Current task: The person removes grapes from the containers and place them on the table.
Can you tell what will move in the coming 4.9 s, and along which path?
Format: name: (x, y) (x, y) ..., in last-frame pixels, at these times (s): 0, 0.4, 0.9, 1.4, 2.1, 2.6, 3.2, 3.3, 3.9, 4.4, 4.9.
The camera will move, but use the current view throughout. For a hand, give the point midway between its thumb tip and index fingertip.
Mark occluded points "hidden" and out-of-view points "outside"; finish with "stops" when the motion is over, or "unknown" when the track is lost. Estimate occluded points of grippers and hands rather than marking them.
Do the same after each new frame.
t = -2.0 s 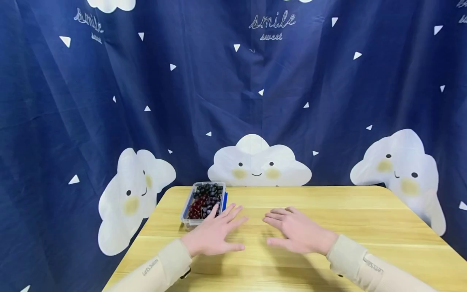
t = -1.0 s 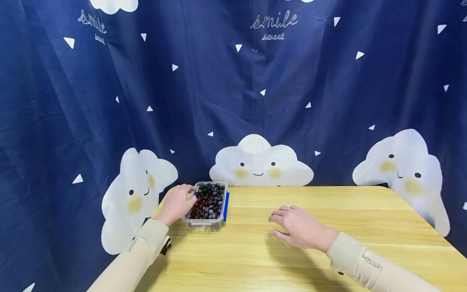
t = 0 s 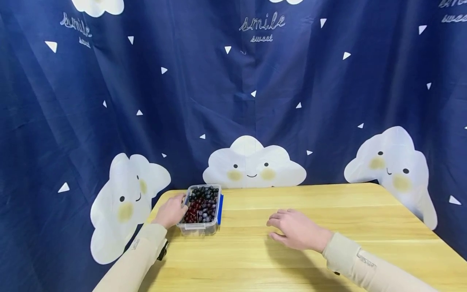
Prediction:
right hand: (268, 231) (262, 225) (248, 210) (228, 202) (214, 196) (215, 197) (216, 197) (216, 197) (216, 197) (219, 199) (223, 202)

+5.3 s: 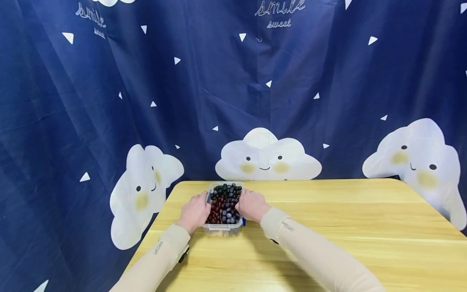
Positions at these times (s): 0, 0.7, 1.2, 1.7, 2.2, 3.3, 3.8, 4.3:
clear plastic container with blue clips: (225, 208) (231, 214) (235, 218) (238, 220) (240, 220) (241, 221) (242, 221) (248, 223)
bunch of green-black grapes: (226, 191) (232, 196) (236, 198) (239, 199) (240, 200) (241, 201) (243, 201) (248, 202)
left hand: (207, 199) (212, 204) (215, 207) (218, 208) (219, 208) (220, 209) (222, 210) (227, 211)
right hand: (240, 198) (246, 203) (251, 207) (254, 208) (255, 208) (256, 208) (258, 208) (263, 209)

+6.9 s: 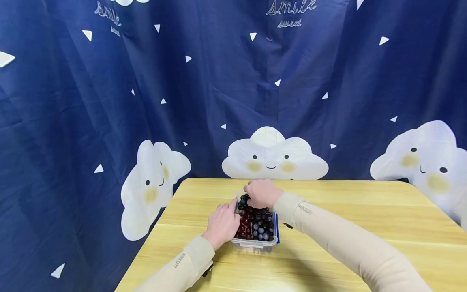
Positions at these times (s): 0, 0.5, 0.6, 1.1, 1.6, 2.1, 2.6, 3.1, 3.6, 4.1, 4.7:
right hand: (248, 199) (244, 198) (244, 198) (244, 200) (245, 200) (246, 199) (247, 200) (247, 201) (246, 200) (247, 195) (253, 189)

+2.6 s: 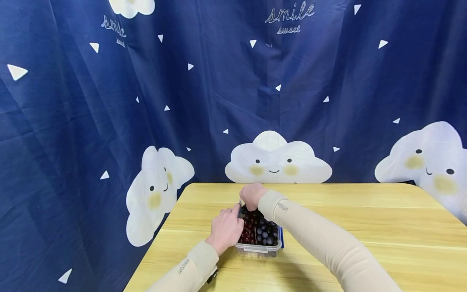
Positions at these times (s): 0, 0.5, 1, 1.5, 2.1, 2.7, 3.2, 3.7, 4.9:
bunch of green-black grapes: (256, 212) (256, 212) (257, 212) (255, 208) (261, 201) (261, 192) (258, 191) (264, 193) (278, 186)
right hand: (250, 204) (250, 205) (249, 204) (250, 199) (255, 192) (257, 185) (256, 182) (259, 179) (277, 175)

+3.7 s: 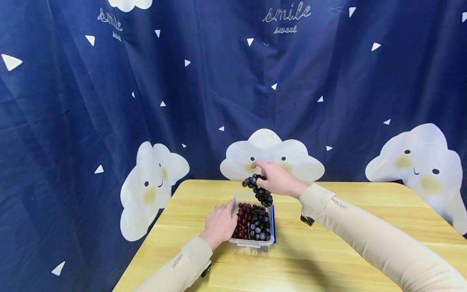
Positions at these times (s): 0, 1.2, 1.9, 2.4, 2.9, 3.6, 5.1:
bunch of green-black grapes: (259, 189) (273, 183) (292, 196) (297, 209) (294, 217) stops
right hand: (254, 176) (272, 173) (291, 185) (295, 197) (291, 205) stops

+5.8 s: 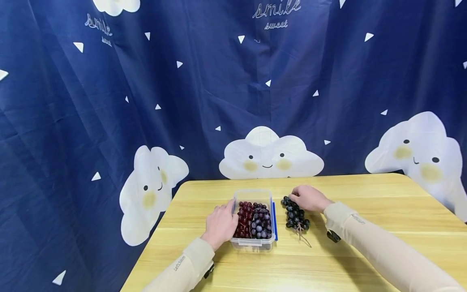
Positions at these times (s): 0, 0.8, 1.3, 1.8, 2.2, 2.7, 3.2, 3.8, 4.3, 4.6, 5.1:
bunch of green-black grapes: (295, 214) (294, 214) (293, 212) (291, 211) (290, 211) (287, 215) (287, 218) (287, 220) stops
right hand: (289, 198) (287, 206) (282, 215) (284, 218) (283, 218) (278, 223) (278, 218) (283, 211) (282, 211) (279, 206) (269, 202)

